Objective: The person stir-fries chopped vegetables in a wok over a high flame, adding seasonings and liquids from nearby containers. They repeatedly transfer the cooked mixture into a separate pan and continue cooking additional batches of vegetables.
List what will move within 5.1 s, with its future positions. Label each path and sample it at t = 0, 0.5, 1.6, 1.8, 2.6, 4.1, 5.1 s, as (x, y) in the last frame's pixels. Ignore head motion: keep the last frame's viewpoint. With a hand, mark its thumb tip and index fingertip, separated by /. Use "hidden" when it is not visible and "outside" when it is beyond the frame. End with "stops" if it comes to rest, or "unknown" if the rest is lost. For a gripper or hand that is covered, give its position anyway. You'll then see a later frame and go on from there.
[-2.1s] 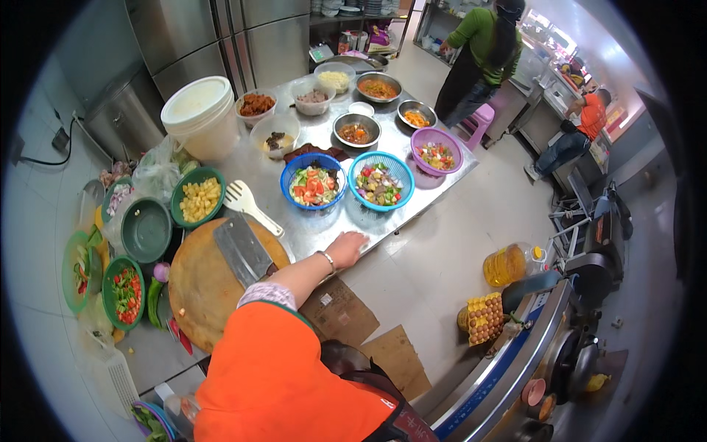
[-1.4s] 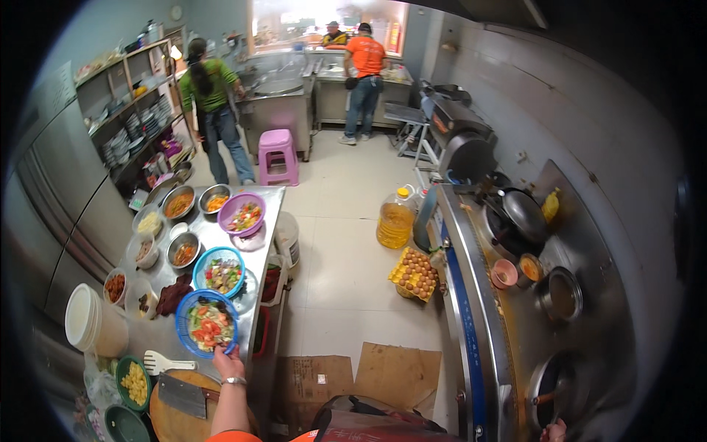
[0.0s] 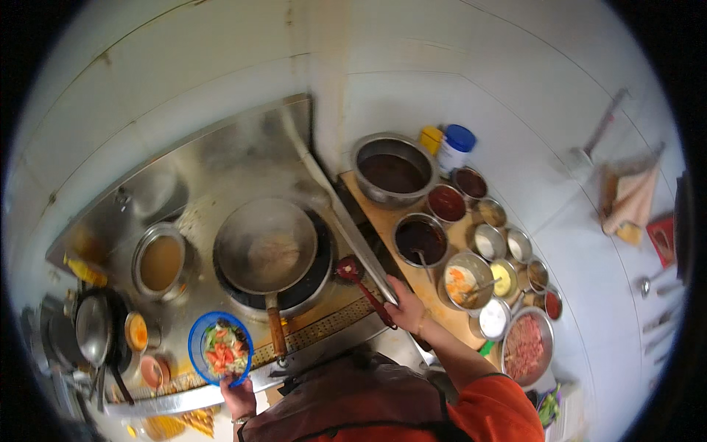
blue plastic colander basket: (221, 348) (219, 329) (214, 345) (217, 348) (217, 358) (214, 364) (216, 342)
long steel ladle with wooden grip: (357, 243) (448, 265) (394, 278) (317, 296) (316, 292) (311, 283) (308, 297)
left hand: (227, 376)/(228, 371) (223, 356)/(225, 349) (217, 370)/(222, 369) (222, 374)/(224, 370) (223, 383)/(224, 376) (220, 389)/(222, 383) (215, 369)/(218, 358)
right hand: (388, 304)/(391, 274) (436, 283)/(444, 268) (396, 339)/(405, 312) (361, 338)/(353, 314) (360, 316)/(345, 293) (356, 297)/(337, 279) (349, 316)/(336, 295)

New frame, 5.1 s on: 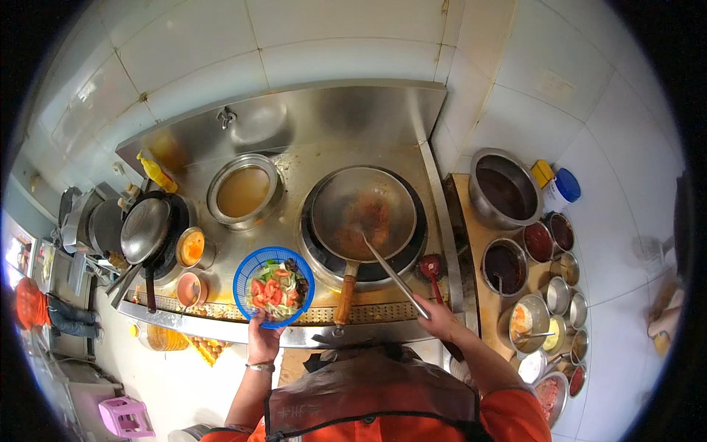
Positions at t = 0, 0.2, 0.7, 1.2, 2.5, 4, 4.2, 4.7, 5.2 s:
blue plastic colander basket: (273, 287) (271, 283) (320, 208) (380, 192) hidden hidden hidden hidden hidden
long steel ladle with wooden grip: (392, 274) (411, 257) (406, 277) (393, 286) (393, 286) (441, 276) (435, 264) (431, 279) (428, 284)
wok with wooden handle: (363, 215) (363, 215) (363, 215) (363, 215) (363, 215) (373, 223) (373, 244) (369, 244) (368, 233)
left hand: (259, 315)/(266, 304) (258, 306)/(265, 296) (315, 236)/(305, 206) (367, 212)/(357, 183) outside/(485, 431) (379, 314)/(372, 323) (372, 349)/(369, 349) (363, 348)/(359, 349) (364, 323)/(358, 332)
right hand: (421, 309)/(416, 283) (430, 307)/(428, 281) (404, 317)/(412, 294) (431, 337)/(430, 329) outside/(543, 430) (479, 311)/(468, 283) (476, 310)/(467, 283) (476, 327)/(466, 298) (473, 326)/(464, 296)

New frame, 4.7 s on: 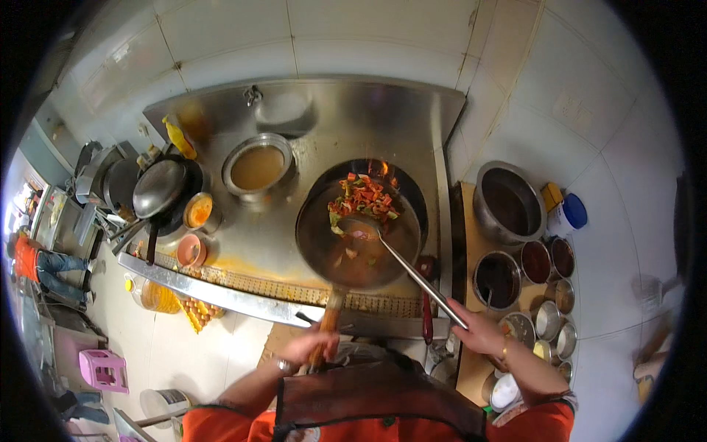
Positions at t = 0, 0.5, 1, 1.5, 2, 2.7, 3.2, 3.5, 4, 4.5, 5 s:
long steel ladle with wooden grip: (412, 271) (408, 274) (406, 270) (397, 247) (285, 202) (364, 207) (389, 249) (410, 248) (415, 266) stops
wok with wooden handle: (358, 231) (358, 221) (360, 212) (360, 206) (359, 207) (359, 207) (359, 207) (359, 207) (359, 207) (361, 207) (358, 212)
left hand: (338, 332)/(335, 333) (343, 307)/(335, 315) (347, 295)/(341, 304) (350, 281)/(352, 287) (255, 282)/(249, 272) (292, 348)/(292, 345) (375, 334)/(378, 333) (375, 335)/(379, 335) (319, 347)/(325, 354) (352, 286)/(351, 288) (350, 295)/(345, 298)
right hand: (457, 327)/(450, 297) (453, 326)/(447, 293) (452, 318)/(442, 288) (436, 312)/(432, 277) (287, 220)/(288, 208) (382, 248)/(384, 228) (415, 299)/(416, 274) (431, 292)/(430, 265) (452, 312)/(444, 287) (438, 313)/(434, 282) (445, 315)/(438, 284)

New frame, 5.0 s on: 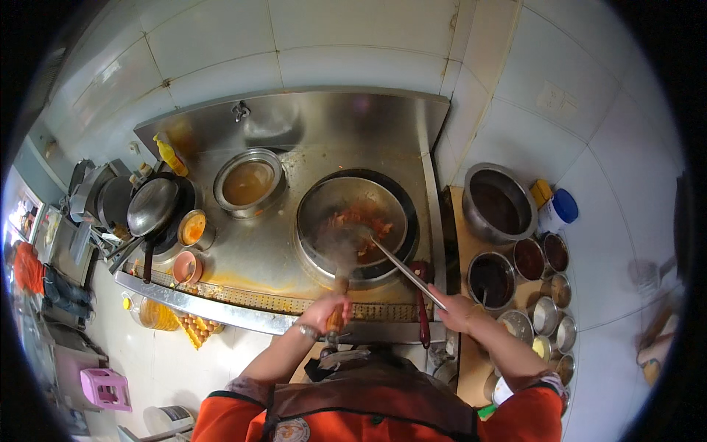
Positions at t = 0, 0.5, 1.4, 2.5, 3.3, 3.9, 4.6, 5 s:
long steel ladle with wooden grip: (404, 270) (406, 268) (365, 275) (365, 275) (378, 261) (399, 269) (406, 254) (406, 261)
left hand: (347, 304)/(342, 307) (346, 309)/(342, 314) (272, 315)/(276, 303) (260, 308)/(256, 311) (344, 297)/(344, 298) (347, 289)/(345, 293) (338, 326)/(335, 326) (344, 312)/(341, 316)
right hand: (441, 319)/(433, 288) (446, 316)/(437, 288) (372, 359)/(373, 359) (374, 354)/(378, 350) (394, 309)/(401, 298) (432, 303)/(439, 305) (444, 305)/(451, 299) (445, 305)/(453, 300)

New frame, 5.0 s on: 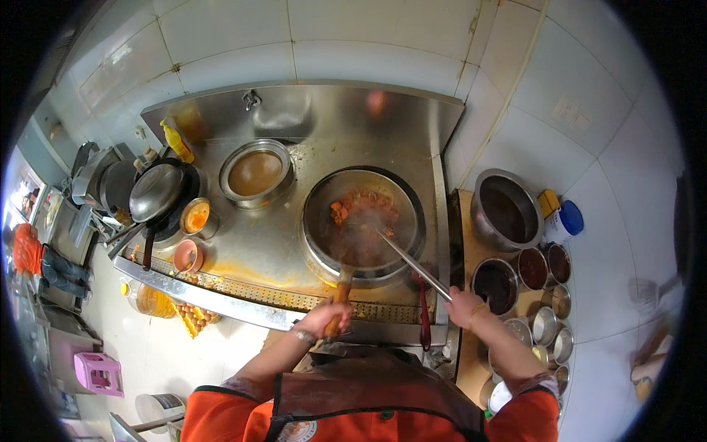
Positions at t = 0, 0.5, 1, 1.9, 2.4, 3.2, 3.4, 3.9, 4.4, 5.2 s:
long steel ladle with wooden grip: (411, 262) (416, 263) (374, 257) (414, 263) (407, 262) (398, 244) (406, 272) (384, 244) (415, 262) (416, 259)
left hand: (345, 310)/(342, 315) (351, 291)/(347, 293) (350, 291)/(347, 292) (332, 329)/(330, 327) (337, 320)/(333, 320) (352, 293)/(352, 292) (351, 293)/(350, 293) (351, 294)/(349, 294) (338, 322)/(335, 324) (354, 305)/(348, 309)
right hand: (447, 308)/(455, 303) (450, 306)/(457, 302) (398, 299)/(405, 294) (447, 313)/(455, 309) (441, 311)/(450, 305) (421, 283)/(428, 280) (431, 310)/(437, 307) (399, 282)/(408, 281) (444, 307)/(452, 303) (451, 298)/(459, 293)

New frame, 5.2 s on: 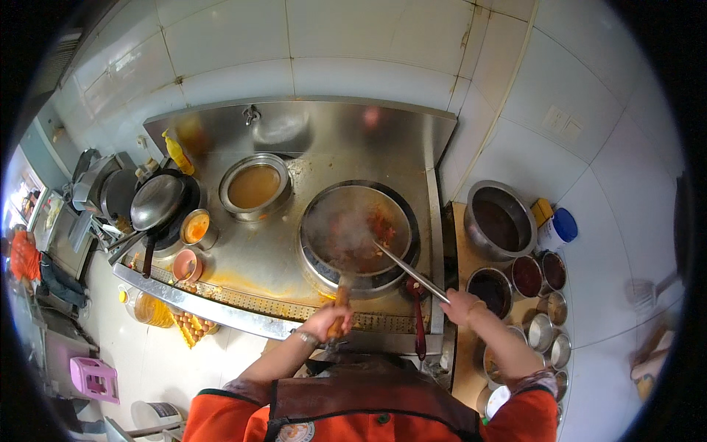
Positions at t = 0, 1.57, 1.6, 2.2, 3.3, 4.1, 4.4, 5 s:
long steel ladle with wooden grip: (407, 269) (407, 261) (408, 261) (404, 268) (404, 284) (400, 275) (398, 262) (405, 273)
left hand: (346, 314)/(341, 318) (339, 313)/(335, 315) (334, 324)/(330, 324) (323, 338)/(322, 337) (340, 309)/(333, 316) (327, 337)/(325, 336) (339, 321)/(336, 327) (324, 338)/(322, 342)
right hand: (442, 306)/(451, 301) (437, 307)/(444, 302) (438, 307)/(445, 302) (444, 315)/(452, 310) (445, 320)/(454, 317) (442, 317)/(449, 312) (434, 303)/(443, 300) (446, 318)/(455, 313)

